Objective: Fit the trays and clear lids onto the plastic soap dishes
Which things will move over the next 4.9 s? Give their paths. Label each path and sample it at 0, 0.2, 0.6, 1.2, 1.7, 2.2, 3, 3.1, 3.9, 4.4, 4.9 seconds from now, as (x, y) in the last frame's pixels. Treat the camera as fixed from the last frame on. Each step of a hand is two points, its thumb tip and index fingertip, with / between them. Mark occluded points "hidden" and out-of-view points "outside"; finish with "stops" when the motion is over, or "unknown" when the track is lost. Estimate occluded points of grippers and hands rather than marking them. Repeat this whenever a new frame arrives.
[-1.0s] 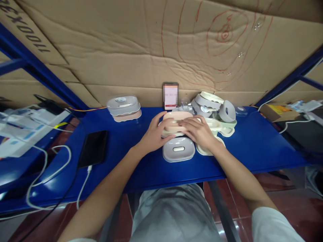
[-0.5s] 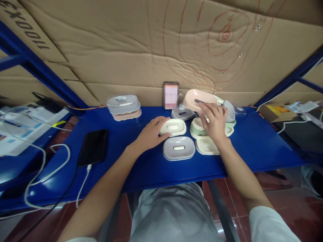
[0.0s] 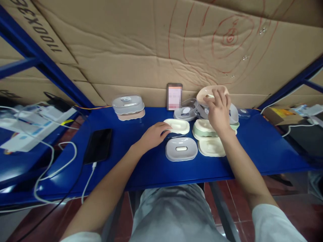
cream soap tray: (177, 126) (178, 120) (182, 118) (190, 110) (187, 111) (191, 109) stops
grey soap dish: (129, 108) (129, 108) (129, 108) (130, 107) (133, 107) (176, 120) (175, 125) (175, 123) (182, 128) stops
clear lid with sticker: (127, 101) (127, 101) (127, 101) (129, 101) (131, 102) (178, 115) (215, 122) (213, 119) (216, 137) (218, 147) (218, 147)
cream soap tray: (130, 113) (130, 113) (130, 113) (131, 112) (135, 113) (176, 130) (177, 132) (177, 132) (177, 132) (177, 132) hidden
pink soap dish: (131, 116) (131, 116) (131, 116) (131, 116) (131, 116) (131, 116) (131, 116) (131, 116) (137, 113) (148, 115) (184, 123)
clear lid with sticker: hidden hidden hidden hidden hidden (132, 109) (132, 109) (132, 109) (135, 109) (148, 110) (182, 121)
left hand: (170, 131)/(173, 130) (169, 127)/(171, 126) (172, 126)/(172, 125) (138, 111)/(124, 96) (136, 114)/(128, 102) (175, 132)/(176, 118) (171, 131)/(173, 126) (171, 129)/(173, 125) (141, 116)/(133, 101) (150, 120)/(144, 108) (177, 136)/(180, 120)
right hand: (211, 106)/(202, 99) (211, 107)/(202, 98) (204, 112)/(206, 98) (196, 116)/(188, 114) (193, 116)/(187, 110) (184, 132)/(179, 116) (214, 125)/(210, 117) (213, 126)/(211, 119) (194, 132)/(190, 121) (174, 154)/(167, 142) (188, 136)/(186, 119)

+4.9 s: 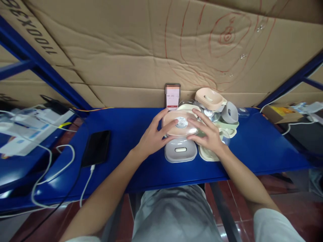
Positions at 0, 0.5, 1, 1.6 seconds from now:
clear lid with sticker: (180, 122) (219, 116) (207, 126) hidden
left hand: (176, 137)/(178, 121) (175, 134)/(178, 128) (173, 130)/(175, 125) (178, 134)/(180, 124)
right hand: (187, 136)/(184, 119) (228, 112)/(223, 111) (206, 123)/(202, 118) (190, 131)/(188, 127)

